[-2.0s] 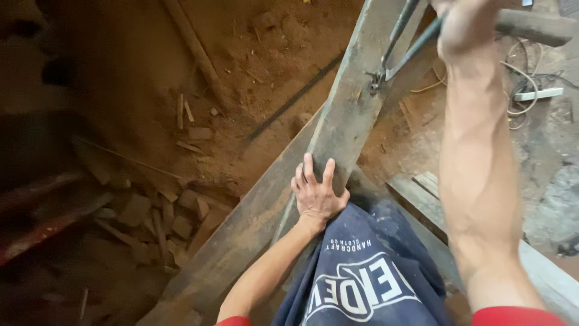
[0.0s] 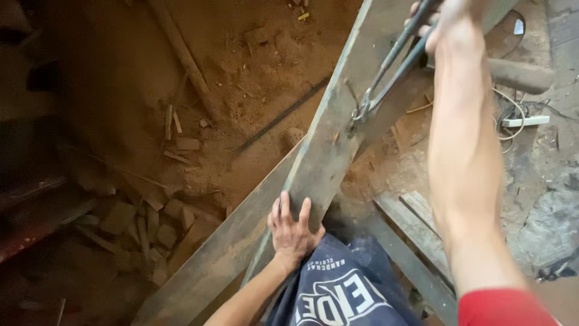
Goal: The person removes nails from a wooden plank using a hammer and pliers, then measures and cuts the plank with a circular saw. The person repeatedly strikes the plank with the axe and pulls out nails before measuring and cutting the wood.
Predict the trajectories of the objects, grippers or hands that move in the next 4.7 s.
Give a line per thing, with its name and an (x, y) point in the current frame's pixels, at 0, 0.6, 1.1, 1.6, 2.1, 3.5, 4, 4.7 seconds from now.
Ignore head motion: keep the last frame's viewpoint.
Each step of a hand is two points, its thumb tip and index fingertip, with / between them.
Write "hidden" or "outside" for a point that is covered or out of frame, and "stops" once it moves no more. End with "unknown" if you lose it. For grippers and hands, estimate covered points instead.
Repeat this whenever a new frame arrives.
short weathered wooden plank: (335, 131) (328, 148) (289, 139) (289, 139) (289, 139) (289, 139) (271, 127) (283, 115)
long steel pincers: (394, 62) (409, 36) (331, 130) (277, 238) (349, 147) outside stops
wooden-handled hatchet: (507, 72) (507, 72) (507, 72) (507, 72) (507, 72) (432, 52) (411, 62) (409, 84)
bent rusty nail: (351, 92) (350, 46) (259, 217) outside (299, 210) outside (454, 17) (454, 17)
left hand: (321, 227)/(309, 203) (322, 221)/(305, 199) (286, 156)/(277, 146) (251, 234)/(248, 225) (291, 188)/(293, 183) (426, 17)/(417, 12) (331, 102)/(292, 71) (290, 135)/(268, 100)
right hand: outside outside (389, 104)/(361, 79) (313, 243)/(278, 197) (411, 123)/(403, 98) (416, 84)/(421, 46) (414, 82)/(409, 53) (408, 109)/(410, 82)

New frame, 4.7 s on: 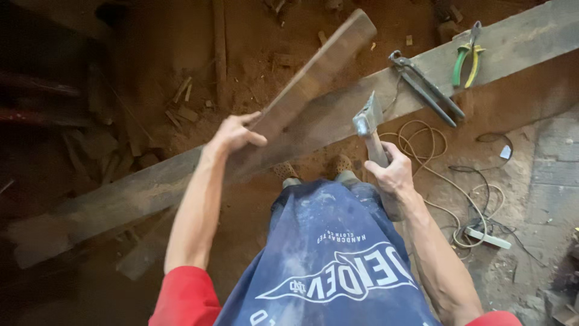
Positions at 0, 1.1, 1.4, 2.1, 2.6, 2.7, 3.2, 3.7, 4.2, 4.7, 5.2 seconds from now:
short weathered wooden plank: (267, 129) (251, 118) (262, 130) (255, 146) (276, 135) (277, 133) (259, 137) (297, 125) (307, 123) (310, 116) (321, 69)
wooden-handled hatchet: (375, 145) (370, 145) (358, 150) (294, 159) (296, 162) (295, 170) (327, 211) (285, 214) (274, 201) (286, 169) (320, 139)
left hand: (262, 146)/(259, 112) (263, 151)/(231, 104) (272, 147)/(248, 106) (187, 212)/(178, 214) (186, 227)/(170, 243) (197, 226)/(179, 240) (225, 230)/(222, 217) (236, 191)/(253, 195) (258, 198)/(263, 201) (255, 191)/(265, 196) (265, 178)/(267, 186)
right hand: (367, 165)/(378, 144) (373, 156)/(384, 137) (375, 156)/(380, 139) (320, 160)/(322, 136) (311, 164)/(314, 147) (310, 165)/(318, 147) (343, 192)/(347, 180) (303, 215)/(306, 198) (300, 206)/(304, 194) (311, 187)/(318, 177) (323, 164)/(334, 156)

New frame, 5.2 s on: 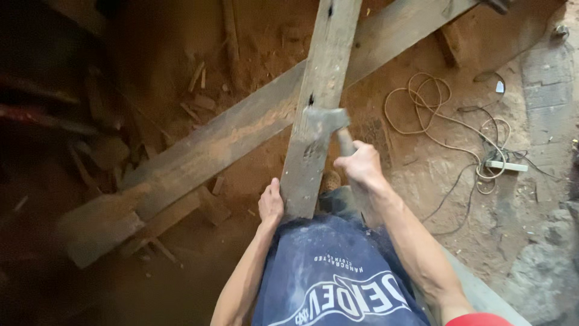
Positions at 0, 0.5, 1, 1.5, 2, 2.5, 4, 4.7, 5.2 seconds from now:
short weathered wooden plank: (327, 63) (309, 70) (309, 70) (309, 70) (309, 70) (309, 70) (292, 122) (280, 124) (274, 137)
long steel pincers: (496, 5) (496, 5) (496, 5) outside (346, 81) (365, 78) (310, 68) (312, 71) (330, 86)
wooden-handled hatchet: (346, 147) (408, 21) (386, 74) stops
left hand: (275, 180)/(277, 187) (329, 113)/(322, 107) (335, 111)/(330, 106) (334, 110)/(325, 106) (285, 127)/(294, 125) (296, 131)/(291, 126) (297, 146)/(292, 125) (316, 145)/(294, 126) (311, 108)/(306, 109)
right hand: (338, 162)/(346, 152) (369, 53)/(386, 48) outside outside (364, 81)/(370, 83) (375, 87)/(360, 41) (293, 41)/(289, 52) (300, 65)/(282, 53) (342, 102)/(317, 101)

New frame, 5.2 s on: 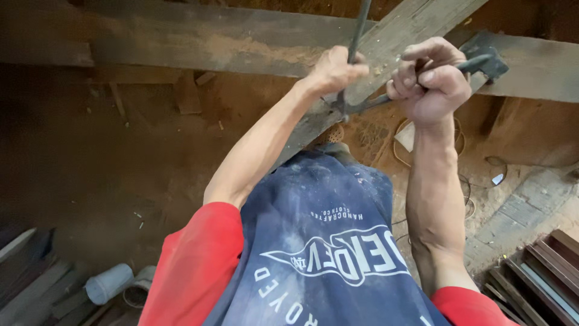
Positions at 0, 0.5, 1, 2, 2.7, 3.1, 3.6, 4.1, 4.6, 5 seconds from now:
short weathered wooden plank: (394, 43) (394, 43) (394, 43) (397, 45) (399, 56) (404, 37) (403, 39) (438, 21) (442, 19) (440, 23)
long steel pincers: (380, 72) (364, 69) (366, 68) (391, 75) (395, 48) (394, 54) (400, 62) (375, 27) (360, 31) (360, 43)
left hand: (368, 74)/(358, 74) (365, 55)/(359, 54) (368, 63)/(368, 58) (315, 106)/(292, 111) (319, 97)/(290, 102) (319, 95)/(292, 83) (337, 104)/(315, 72) (342, 98)/(328, 70) (343, 102)/(330, 70) (326, 77)/(333, 56)
right hand: (429, 77)/(411, 58) (385, 76)/(374, 25) (371, 79)/(368, 16) (422, 55)/(432, 55) (438, 2)/outside (439, 22)/(423, 12) (440, 33)/(436, 28) outside (385, 1)/outside (376, 37)/(356, 32)

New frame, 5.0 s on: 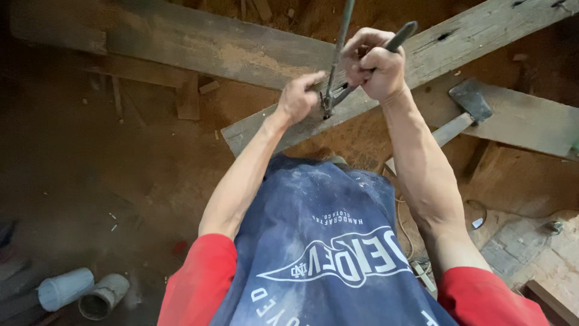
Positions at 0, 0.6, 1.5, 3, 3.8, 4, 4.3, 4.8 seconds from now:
short weathered wooden plank: (425, 53) (425, 53) (460, 46) (439, 17) (460, 36) (432, 36) (422, 42) (413, 37)
long steel pincers: (351, 62) (361, 53) (369, 42) (344, 2) (399, 32) (395, 15) (374, 10) (369, 12)
left hand: (319, 92)/(326, 74) (357, 59)/(359, 55) (321, 136)/(333, 80) (319, 32)/(310, 47) (317, 33)/(309, 47) (318, 27)/(308, 42) stops
right hand: (366, 59)/(349, 52) (368, 41)/(374, 26) (369, 23)/(369, 13) outside (408, 42)/outside (419, 1)/outside outside outside

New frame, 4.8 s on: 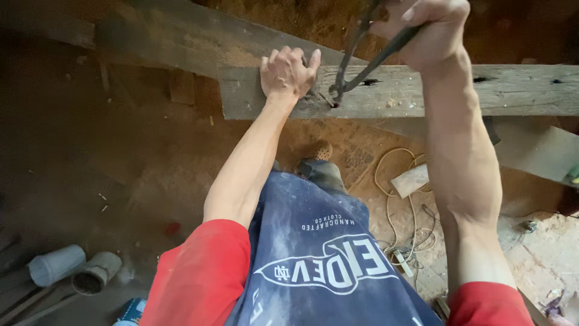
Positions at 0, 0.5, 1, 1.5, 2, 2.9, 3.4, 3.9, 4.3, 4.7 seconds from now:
short weathered wooden plank: (414, 91) (440, 86) (414, 90) (428, 96) (434, 78) (434, 87) (414, 88) (394, 94) (394, 98) (403, 93)
long steel pincers: (371, 47) (354, 57) (409, 74) (455, 148) (502, 150) (496, 149) stops
wooden-handled hatchet: (418, 177) (418, 177) (418, 177) (418, 177) (418, 177) (486, 175) (516, 183) (417, 194) (429, 195) (420, 190)
left hand: (316, 51)/(299, 60) (318, 52)/(301, 58) (321, 52)/(300, 73) (333, 88)/(325, 73) (336, 93)/(333, 69) (264, 122)/(275, 62) (280, 151)/(272, 119) (278, 173)/(272, 128) (276, 173)/(276, 127) (275, 172)/(277, 126)
right hand: (420, 16)/(426, 19) (369, 33)/(358, 31) (455, 65)/(458, 37) (494, 174)/(502, 158) (488, 181)/(494, 175) (433, 150)/(452, 154) (435, 162)/(438, 146) (370, 168)/(374, 151) (377, 160)/(387, 144) (374, 160)/(384, 143)

